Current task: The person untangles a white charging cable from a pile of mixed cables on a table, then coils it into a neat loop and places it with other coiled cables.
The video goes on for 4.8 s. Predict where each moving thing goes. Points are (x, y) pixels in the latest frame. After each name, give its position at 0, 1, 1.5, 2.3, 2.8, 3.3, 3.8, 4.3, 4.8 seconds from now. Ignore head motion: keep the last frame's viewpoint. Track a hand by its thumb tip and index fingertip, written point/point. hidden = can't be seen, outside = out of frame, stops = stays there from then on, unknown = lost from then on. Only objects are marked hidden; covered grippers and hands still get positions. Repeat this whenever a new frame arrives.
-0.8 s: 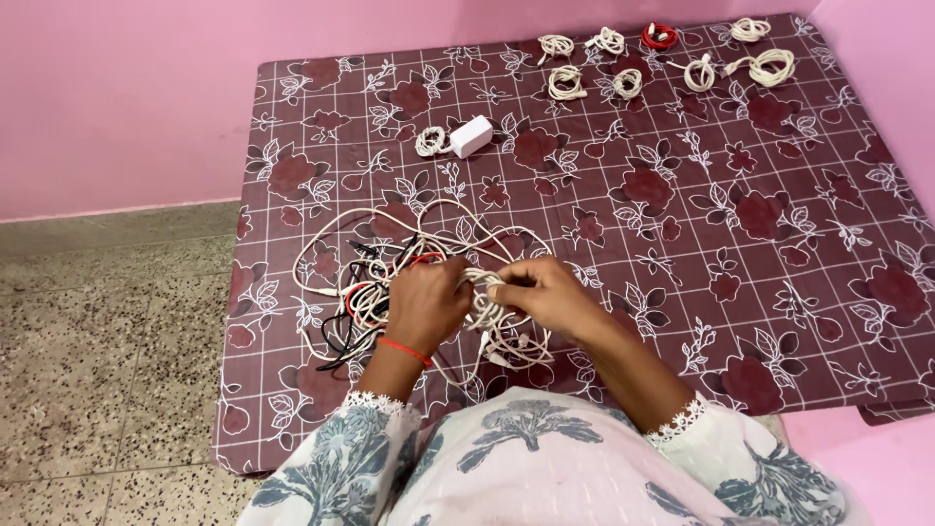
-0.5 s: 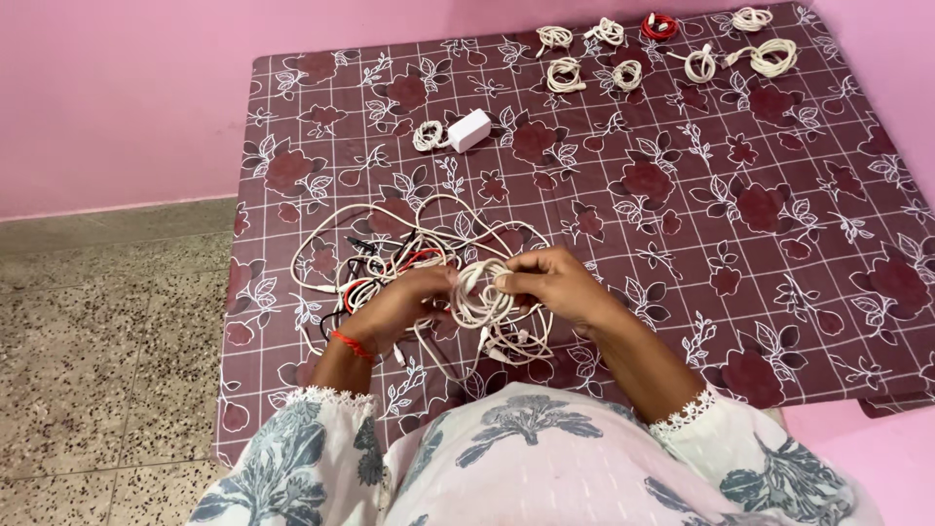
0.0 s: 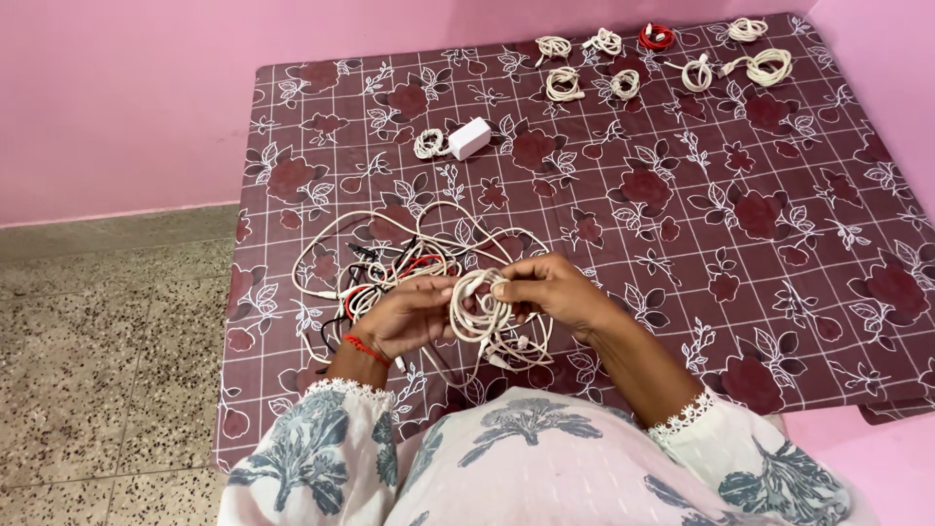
coiled white charging cable: (479, 305) (476, 307) (491, 297) (476, 303) (474, 298) (450, 320) (472, 296) (468, 299) (464, 308)
left hand: (452, 290)/(476, 285) (453, 268)/(449, 271) (456, 274)/(472, 276) (481, 316)/(483, 285) (476, 313)/(476, 276) (443, 311)/(456, 288) (467, 294)/(465, 265) (453, 294)/(455, 277) (464, 315)/(476, 287)
right hand: (496, 294)/(490, 296) (502, 306)/(503, 296) (507, 287)/(507, 280) (492, 304)/(490, 297) (486, 303)/(491, 301) (476, 319)/(482, 331) (487, 304)/(491, 296) (479, 310)/(477, 304) (482, 301)/(476, 303)

